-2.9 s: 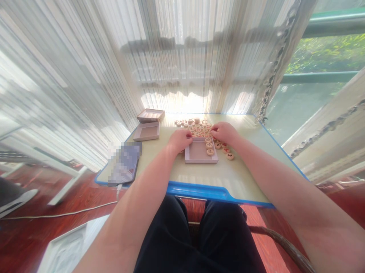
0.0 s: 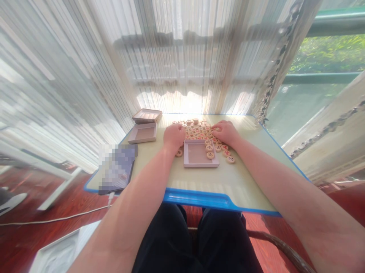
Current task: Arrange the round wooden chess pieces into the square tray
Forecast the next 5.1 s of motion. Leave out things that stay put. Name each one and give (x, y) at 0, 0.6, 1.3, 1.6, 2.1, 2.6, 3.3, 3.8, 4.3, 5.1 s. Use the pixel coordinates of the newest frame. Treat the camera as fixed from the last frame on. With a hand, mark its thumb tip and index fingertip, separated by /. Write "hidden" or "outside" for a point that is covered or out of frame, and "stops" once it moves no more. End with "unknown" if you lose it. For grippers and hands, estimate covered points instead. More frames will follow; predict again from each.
left hand: (181, 129)/(183, 134) (183, 129)/(185, 133) (185, 130)/(188, 133) (186, 131)/(190, 133) (182, 133)/(186, 134) (183, 132)/(186, 134) (191, 139)/(192, 136) (194, 140)/(195, 137) (203, 150)/(203, 141) (206, 154)/(203, 143)
right hand: (213, 132)/(212, 129) (212, 132)/(212, 131) (215, 128)/(215, 126) (218, 125)/(219, 123) (233, 143)/(236, 136) (234, 143)/(233, 142) (232, 146)/(231, 142) (217, 152)/(218, 148) (211, 155)/(211, 151) (211, 156)/(212, 152)

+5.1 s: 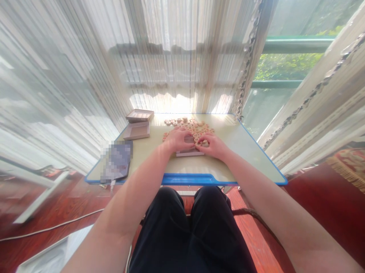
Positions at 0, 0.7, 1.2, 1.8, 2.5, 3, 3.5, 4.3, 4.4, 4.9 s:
round wooden chess piece: hidden hidden hidden (183, 131) (199, 138) (189, 138) (185, 148) (187, 148) (188, 149) (191, 149)
left hand: (194, 145)/(192, 137) (184, 139)/(187, 132) (179, 135)/(184, 133) (179, 134)/(184, 133) (198, 137)/(197, 138) (187, 141)/(187, 141) (184, 145)/(186, 146) (187, 148)/(187, 148) (188, 148)/(186, 149) (192, 151)/(188, 151)
right hand: (198, 146)/(199, 144) (206, 142)/(206, 143) (206, 143)/(206, 141) (206, 142)/(206, 141) (200, 143)/(200, 138) (208, 141)/(204, 136) (210, 145)/(203, 141) (206, 151)/(203, 146) stops

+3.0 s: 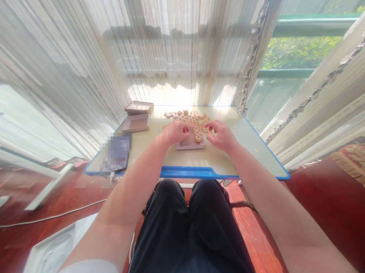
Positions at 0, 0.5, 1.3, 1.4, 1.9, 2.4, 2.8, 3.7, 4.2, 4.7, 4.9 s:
round wooden chess piece: (190, 131) (185, 142) (188, 142) (188, 142) (191, 142) (192, 143) (193, 142) (196, 142) (199, 144) stops
left hand: (187, 134)/(188, 134) (184, 138)/(187, 139) (187, 141)/(187, 141) (188, 142)/(187, 143) (193, 144)/(189, 144) (191, 145)/(192, 145) (193, 145)/(192, 145) (194, 144)/(193, 146) (192, 134)/(191, 135) (178, 117)/(180, 123) (179, 117)/(181, 124)
right hand: (209, 135)/(205, 129) (211, 139)/(204, 134) (207, 145)/(203, 139) (207, 144)/(203, 139) (206, 145)/(203, 139) (206, 145)/(203, 139) (206, 145)/(202, 139) (206, 145)/(202, 139) (207, 142)/(203, 139) (212, 136)/(206, 132) (212, 133)/(206, 129)

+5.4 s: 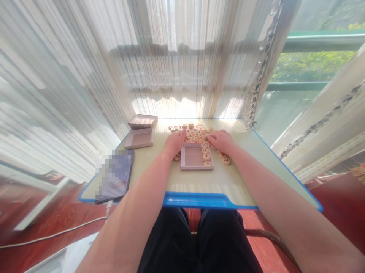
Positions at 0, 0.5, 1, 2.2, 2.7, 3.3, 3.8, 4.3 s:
left hand: (184, 129)/(187, 139) (182, 128)/(185, 138) (176, 125)/(182, 134) (178, 125)/(183, 135) (185, 130)/(185, 138) (186, 138)/(187, 139) (187, 145)/(190, 144) (188, 144)/(192, 144)
right hand: (209, 136)/(207, 139) (206, 138)/(203, 137) (217, 137)/(210, 134) (211, 139)/(209, 137) (210, 140)/(209, 137) (212, 141)/(210, 137) (211, 141)/(211, 138) (207, 140)/(208, 136)

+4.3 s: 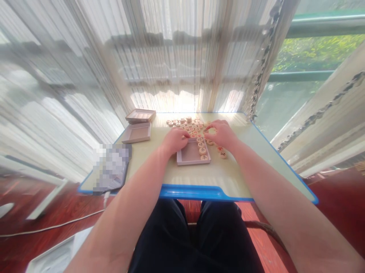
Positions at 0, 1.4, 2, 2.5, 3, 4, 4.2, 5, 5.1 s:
left hand: (186, 138)/(190, 139) (186, 128)/(188, 135) (172, 121)/(177, 126) (167, 133)/(171, 125) (180, 133)/(186, 133) (174, 143)/(177, 141) (184, 147)/(186, 146) (203, 164)/(204, 160) (203, 165)/(204, 161)
right hand: (205, 134)/(206, 131) (198, 132)/(192, 133) (204, 131)/(202, 135) (207, 133)/(207, 133) (209, 132)/(208, 129) (208, 160)/(205, 155) (208, 161)/(204, 160) (209, 159)/(207, 160) (209, 160)/(207, 161)

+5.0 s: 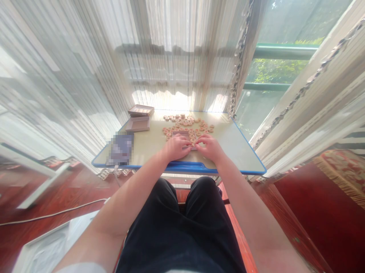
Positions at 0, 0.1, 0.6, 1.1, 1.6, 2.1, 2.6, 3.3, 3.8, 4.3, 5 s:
round wooden chess piece: hidden hidden hidden hidden hidden hidden hidden (181, 128) (189, 128) (187, 130) (184, 134)
left hand: (191, 148)/(192, 146) (192, 148)/(192, 147) (192, 149)/(193, 148) (192, 147)/(193, 147) (192, 146)/(192, 146) (178, 123)/(181, 120) (184, 124)/(185, 122) (187, 127)/(188, 126) (191, 130)/(192, 127) (190, 131)/(188, 130) (186, 136)/(184, 135)
right hand: (196, 145)/(195, 145) (196, 145)/(195, 146) (195, 145)/(194, 146) (195, 145)/(195, 145) (195, 143)/(195, 144) (202, 139)/(200, 134) (200, 132)/(201, 132) (198, 132)/(198, 130) (193, 131)/(193, 128) (192, 132)/(193, 131) (195, 130)/(196, 132)

